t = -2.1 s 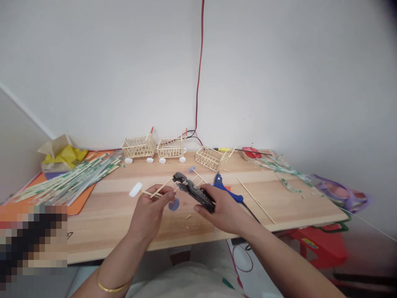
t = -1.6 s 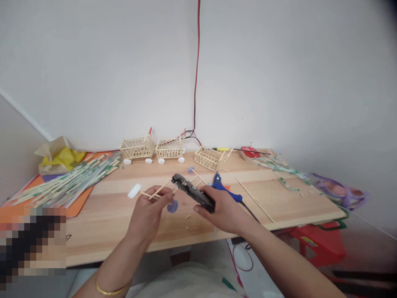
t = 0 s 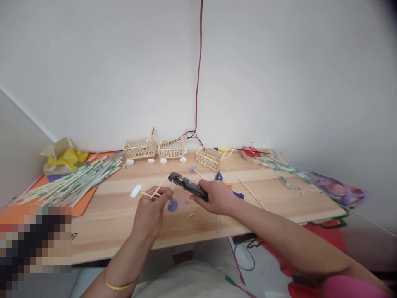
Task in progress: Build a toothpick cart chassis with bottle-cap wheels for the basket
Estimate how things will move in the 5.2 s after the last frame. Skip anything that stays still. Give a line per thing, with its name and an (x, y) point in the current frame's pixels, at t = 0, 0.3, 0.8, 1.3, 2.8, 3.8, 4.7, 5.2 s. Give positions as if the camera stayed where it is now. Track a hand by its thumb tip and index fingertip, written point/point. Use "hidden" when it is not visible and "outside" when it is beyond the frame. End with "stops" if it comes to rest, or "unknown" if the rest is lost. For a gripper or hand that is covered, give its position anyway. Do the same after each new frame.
black cutting pliers: (188, 185) (186, 181) (187, 181) (190, 176) (201, 172) (189, 191) (187, 191) (184, 191)
stick axle with one white and one blue cap wheel: (154, 197) (153, 193) (154, 194) (154, 193) (161, 206) (162, 215) stops
left hand: (173, 191)/(169, 193) (171, 187)/(168, 189) (171, 187)/(168, 189) (171, 187)/(168, 189) (167, 188)/(167, 194) (170, 194)/(170, 203) stops
right hand: (191, 197)/(201, 193) (189, 192)/(200, 189) (189, 192)/(199, 187) (192, 188)/(198, 182) (194, 182)/(192, 181) (193, 206)/(189, 193) (188, 205)/(196, 203) (185, 206)/(196, 201)

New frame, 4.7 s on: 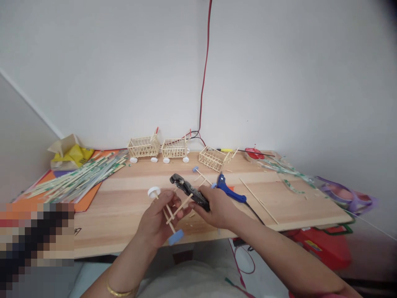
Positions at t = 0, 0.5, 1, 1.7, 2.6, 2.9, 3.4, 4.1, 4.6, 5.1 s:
black cutting pliers: (190, 190) (187, 191) (183, 178) (196, 192) (195, 192) (195, 192) (224, 180) (258, 185) stops
stick axle with one white and one blue cap wheel: (166, 214) (164, 214) (158, 207) (154, 200) (156, 198) (156, 198) (161, 198) (166, 191) (173, 187) (163, 180)
left hand: (174, 192)/(174, 200) (173, 192)/(173, 200) (165, 188)/(164, 194) (172, 196)/(166, 195) (175, 193)/(167, 191) (176, 192)/(167, 192) (164, 183)/(166, 189) (172, 190)/(170, 183) (180, 187)/(180, 181) (172, 181)/(169, 174)
right hand: (191, 205)/(198, 203) (188, 205)/(198, 201) (183, 189)/(195, 193) (194, 210)/(193, 205) (195, 208)/(202, 210) (194, 207)/(202, 211) (223, 195)/(227, 183) (250, 183)/(260, 175) (192, 188)/(191, 177) (202, 169)/(201, 169)

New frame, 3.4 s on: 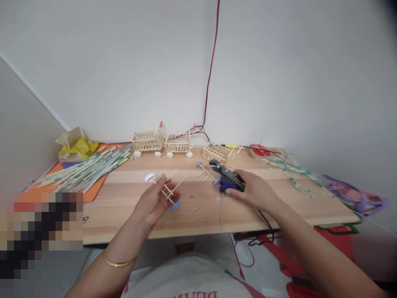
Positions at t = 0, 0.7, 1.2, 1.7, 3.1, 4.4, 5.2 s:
black cutting pliers: (228, 175) (262, 181) stops
stick axle with one white and one blue cap wheel: (165, 191) (168, 185) (176, 181) (167, 175) (172, 174) (173, 175) (164, 174)
stick axle with two blue cap wheels: (208, 173) (208, 173) (208, 173) (205, 170) (192, 171) (189, 174) (202, 183)
left hand: (168, 177)/(170, 183) (176, 184)/(173, 177) (184, 181)/(183, 175) (176, 175)/(172, 168) (178, 178)/(177, 167) (176, 180)/(178, 169) (194, 184)/(192, 182)
right hand: (226, 191)/(231, 179) (254, 180)/(265, 172) (196, 182)/(194, 171) (206, 164)/(204, 165) (194, 174)/(195, 170) (190, 177)/(190, 170) (206, 186)/(198, 172)

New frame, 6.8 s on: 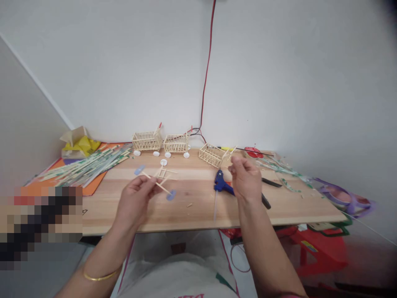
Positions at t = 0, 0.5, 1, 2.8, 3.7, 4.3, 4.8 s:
black cutting pliers: (264, 187) (264, 187) (264, 187) (254, 182) (199, 191) (192, 195) (190, 194)
stick axle with two blue cap wheels: (156, 183) (158, 181) (168, 176) (173, 186) (162, 191) stops
short wooden stick offcut: (190, 204) (188, 208) (202, 175) hidden (258, 198) stops
left hand: (157, 179)/(152, 185) (161, 177)/(158, 182) (172, 179)/(168, 179) (183, 183)/(177, 182) (178, 187)/(176, 188) (176, 189)/(174, 187) (176, 187)/(169, 190)
right hand: (235, 158)/(232, 164) (191, 208)/(188, 207) (204, 171)/(202, 178) (256, 190)/(258, 179) (211, 210)/(200, 183) (203, 211)/(196, 191) (198, 212)/(200, 201)

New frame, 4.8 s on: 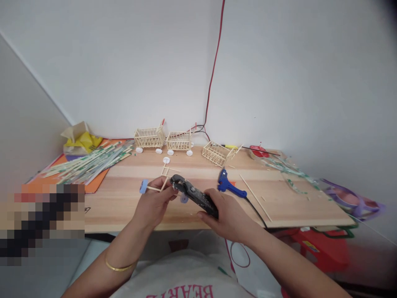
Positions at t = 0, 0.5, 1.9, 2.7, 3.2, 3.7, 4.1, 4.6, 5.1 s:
black cutting pliers: (194, 195) (194, 193) (192, 188) (190, 187) (190, 188) (191, 187) (202, 170) (196, 165) (200, 186)
stick axle with two blue cap wheels: (163, 191) (165, 191) (170, 186) (167, 186) (168, 187) (167, 187) (172, 190) (177, 195) (177, 195)
left hand: (181, 189)/(173, 191) (182, 187)/(175, 188) (184, 182)/(177, 186) (179, 182)/(174, 184) (180, 182)/(174, 185) (180, 184)/(175, 185) (185, 188)/(180, 190) (185, 188)/(185, 190) (179, 184)/(178, 186)
right hand: (202, 213)/(204, 202) (200, 207)/(207, 203) (196, 198)/(203, 197) (194, 198)/(201, 196) (195, 198)/(202, 197) (197, 198)/(201, 197) (195, 191)/(196, 186) (187, 186)/(189, 181) (204, 203)/(199, 187)

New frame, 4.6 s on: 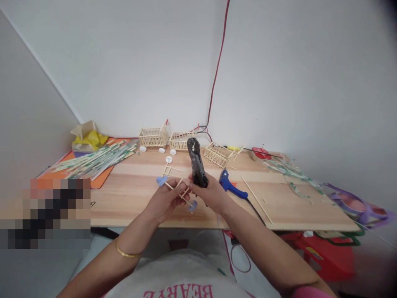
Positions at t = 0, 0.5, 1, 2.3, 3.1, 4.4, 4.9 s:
black cutting pliers: (197, 164) (200, 185) (197, 190) (198, 190) (198, 185) (257, 182) (261, 188)
stick axle with two blue cap wheels: (178, 193) (178, 192) (179, 198) (185, 198) (187, 193) (182, 181) (184, 193)
left hand: (186, 186)/(186, 189) (180, 181)/(179, 184) (181, 183)/(180, 188) (186, 184)/(184, 187) (188, 181)/(185, 183) (184, 178)/(184, 176) (194, 193)/(193, 182)
right hand: (188, 185)/(190, 180) (204, 201)/(199, 186) (203, 205)/(197, 186) (202, 199)/(210, 199) (205, 193)/(210, 193) (243, 175)/(243, 172) (195, 179)/(195, 184)

